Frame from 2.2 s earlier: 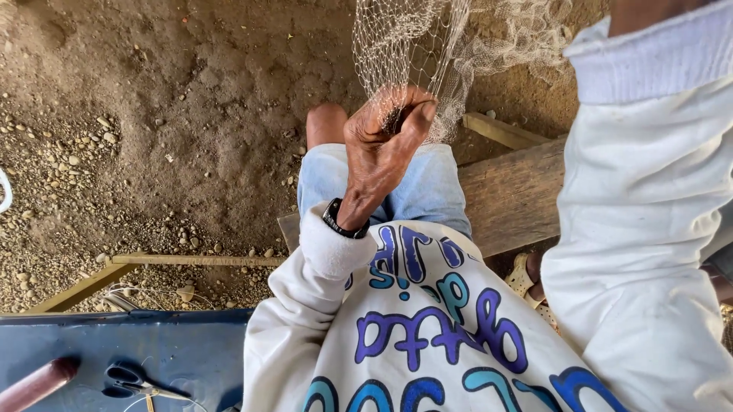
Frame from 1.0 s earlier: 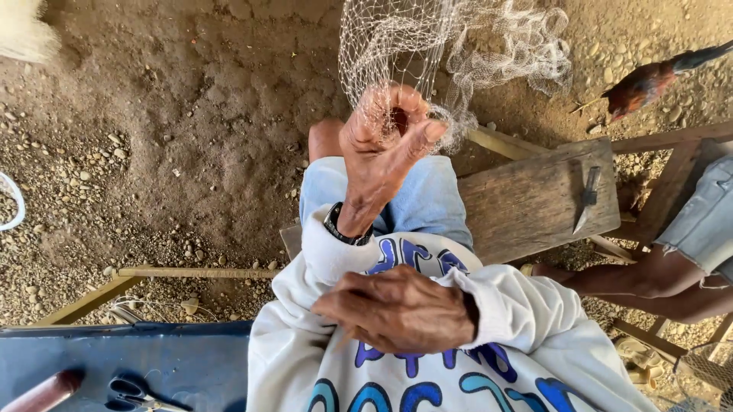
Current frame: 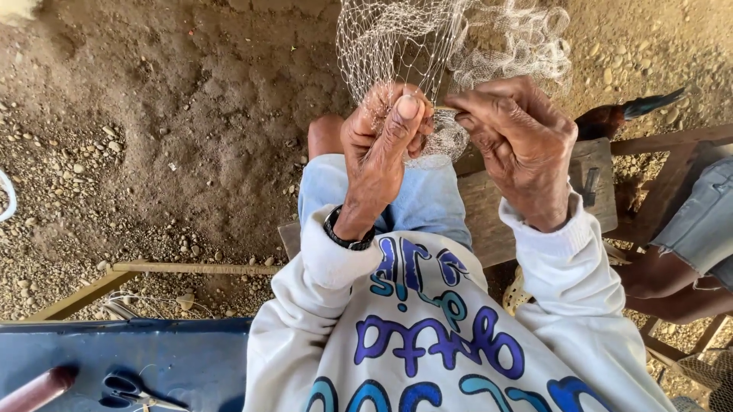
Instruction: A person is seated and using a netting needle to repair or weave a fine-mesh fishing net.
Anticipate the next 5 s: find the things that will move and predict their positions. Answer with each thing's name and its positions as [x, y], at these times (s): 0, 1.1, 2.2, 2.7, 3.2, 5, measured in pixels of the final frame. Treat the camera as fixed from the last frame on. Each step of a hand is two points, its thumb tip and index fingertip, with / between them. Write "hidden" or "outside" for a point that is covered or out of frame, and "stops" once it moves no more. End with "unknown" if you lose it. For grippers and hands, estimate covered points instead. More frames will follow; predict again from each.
white fine-mesh fishing net: [412, 53] [406, 51] [412, 50] [409, 47] [391, 44] [360, 46]
wooden netting needle: [460, 106] [549, 167] [653, 275] [683, 209] [699, 176] [433, 83]
left hand: [413, 105]/[424, 110] [419, 105]/[417, 88] [420, 97]/[418, 79] [412, 91]/[418, 81] [384, 84]/[393, 76] [364, 90]/[382, 84]
right hand: [461, 114]/[459, 94] [542, 180]/[539, 151] [666, 303]/[605, 289] unknown

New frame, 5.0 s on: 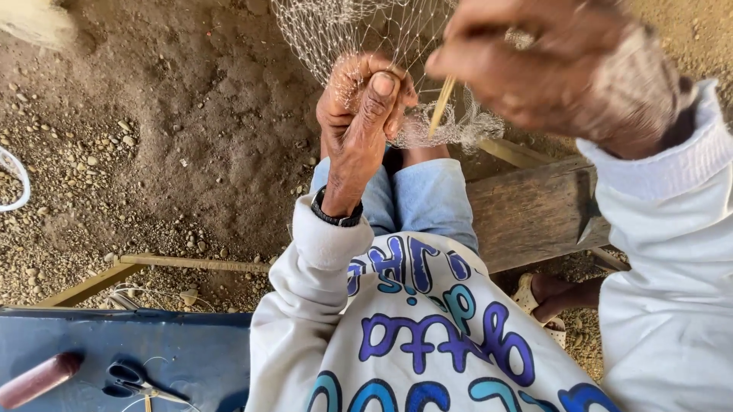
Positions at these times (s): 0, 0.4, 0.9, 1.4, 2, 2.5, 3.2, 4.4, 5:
white fine-mesh fishing net: [384, 41] [376, 51] [383, 49] [405, 53] [427, 61] [416, 61] [410, 62] [400, 61] [394, 49]
wooden netting needle: [451, 78] [453, 76] [643, 83] [553, 168] [476, 241] [463, 248] [397, 294] [289, 301] [457, 87]
left hand: [385, 83]/[401, 78] [376, 95]/[390, 86] [372, 93]/[382, 83] [389, 95]/[399, 89] [416, 101]/[423, 102] [415, 110]/[425, 93] [429, 117]/[429, 113] [386, 135]/[376, 111] [427, 103]/[419, 93]
right hand: [463, 46]/[449, 44] [461, 133]/[448, 142] [647, 200]/[706, 196] [696, 183]/[671, 176] [476, 245]/[472, 229] [464, 253]/[460, 235] [397, 314]/[390, 283] [328, 302]/[292, 286] [473, 82]/[476, 76]

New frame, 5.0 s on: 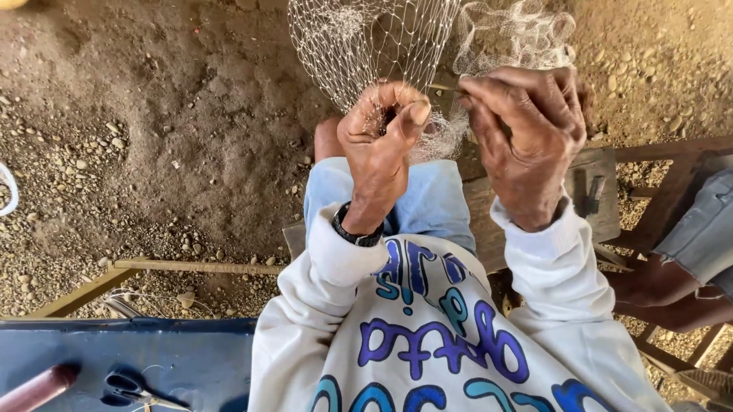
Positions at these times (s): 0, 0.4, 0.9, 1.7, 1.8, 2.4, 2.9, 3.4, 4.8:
white fine-mesh fishing net: [389, 53] [389, 52] [410, 46] [423, 41] [424, 40] [414, 53] [431, 70] [431, 74] [438, 75]
wooden netting needle: [456, 89] [444, 87] [451, 68] [477, 223] [499, 251] [455, 276] [445, 275] [432, 267] [458, 259]
left hand: [425, 110]/[417, 99] [422, 104]/[415, 100] [435, 103]/[434, 103] [441, 97]/[443, 91] [433, 98]/[416, 97] [425, 110]/[428, 87] [446, 125]/[439, 106] [439, 130]/[434, 117] [446, 133]/[439, 118]
right hand: [472, 84]/[476, 79] [468, 70]/[467, 68] [476, 80]/[475, 52] [475, 269]/[478, 263] [547, 284]/[523, 264] [434, 253]/[426, 260] [421, 245]/[414, 252] [410, 243]/[404, 249] [464, 263]/[448, 245]

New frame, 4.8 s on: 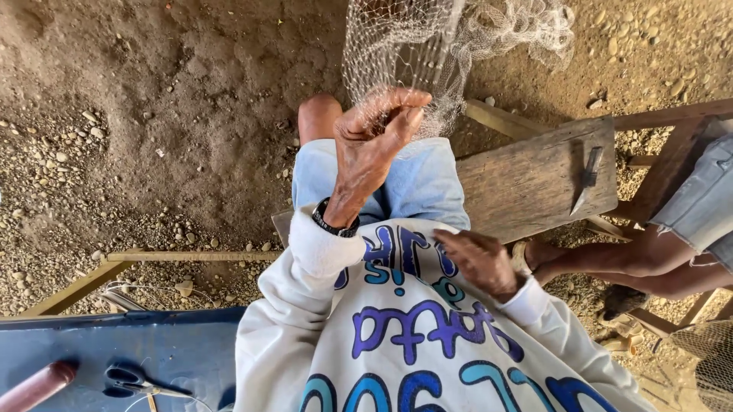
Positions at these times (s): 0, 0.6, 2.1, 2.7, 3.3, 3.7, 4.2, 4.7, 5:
white fine-mesh fishing net: [417, 53] [426, 54] [419, 58] [424, 59] [398, 53] [410, 52] [412, 50] [403, 45] [405, 50]
wooden netting needle: [449, 245] [413, 236] [427, 236] [416, 238] [479, 218] [471, 228] [385, 318] [618, 80] [472, 84]
left hand: [428, 117]/[421, 101] [432, 124]/[431, 113] [422, 118]/[416, 113] [420, 120]/[414, 120] [387, 102]/[395, 80] [413, 114]/[424, 95] [429, 106]/[424, 89] [399, 100]/[398, 92] [430, 112]/[429, 108]
right hand: [455, 249]/[439, 231] [419, 246]/[397, 234] [434, 246]/[421, 228] [427, 246]/[411, 231] [486, 225]/[481, 212] [478, 238]/[472, 221] [407, 322]/[376, 301] [545, 61]/[553, 55] [491, 62]/[493, 64]

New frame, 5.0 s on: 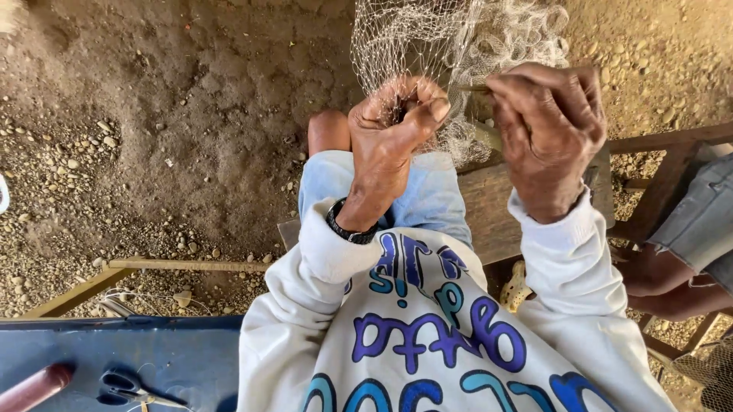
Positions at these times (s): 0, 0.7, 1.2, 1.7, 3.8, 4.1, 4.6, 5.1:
white fine-mesh fishing net: [424, 50] [416, 48] [404, 42] [412, 44] [403, 55] [417, 57] [410, 61] [406, 56]
wooden netting needle: [481, 88] [446, 74] [556, 254] [466, 257] hidden [466, 319] hidden hidden
left hand: [445, 107]/[444, 103] [442, 101]/[445, 97] [397, 86]/[415, 75] [410, 88]/[414, 74] [411, 104]/[416, 90] [422, 119]/[413, 86] [416, 112]/[426, 106] [406, 103]/[418, 87]
right hand: [498, 69]/[500, 70] [449, 93]/[440, 83] [541, 254]/[541, 238] [526, 260]/[448, 256] unknown

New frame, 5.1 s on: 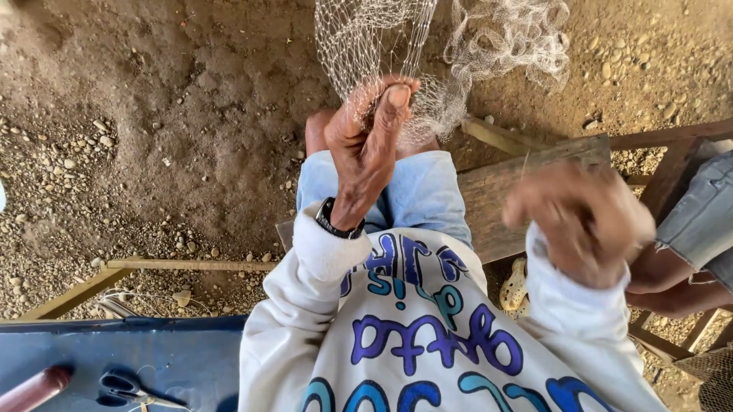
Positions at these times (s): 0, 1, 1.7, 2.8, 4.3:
white fine-mesh fishing net: [399, 50] [409, 43] [396, 51] [404, 54] [397, 65]
wooden netting needle: hidden hidden [351, 325] [444, 125] hidden
left hand: [400, 100]/[411, 84] [397, 90]/[418, 77] [357, 131]/[414, 101] [417, 111]/[433, 101] [412, 123]/[412, 107]
right hand: [528, 209]/[515, 193] outside [407, 316]/[365, 299] [460, 136]/[459, 111] unknown

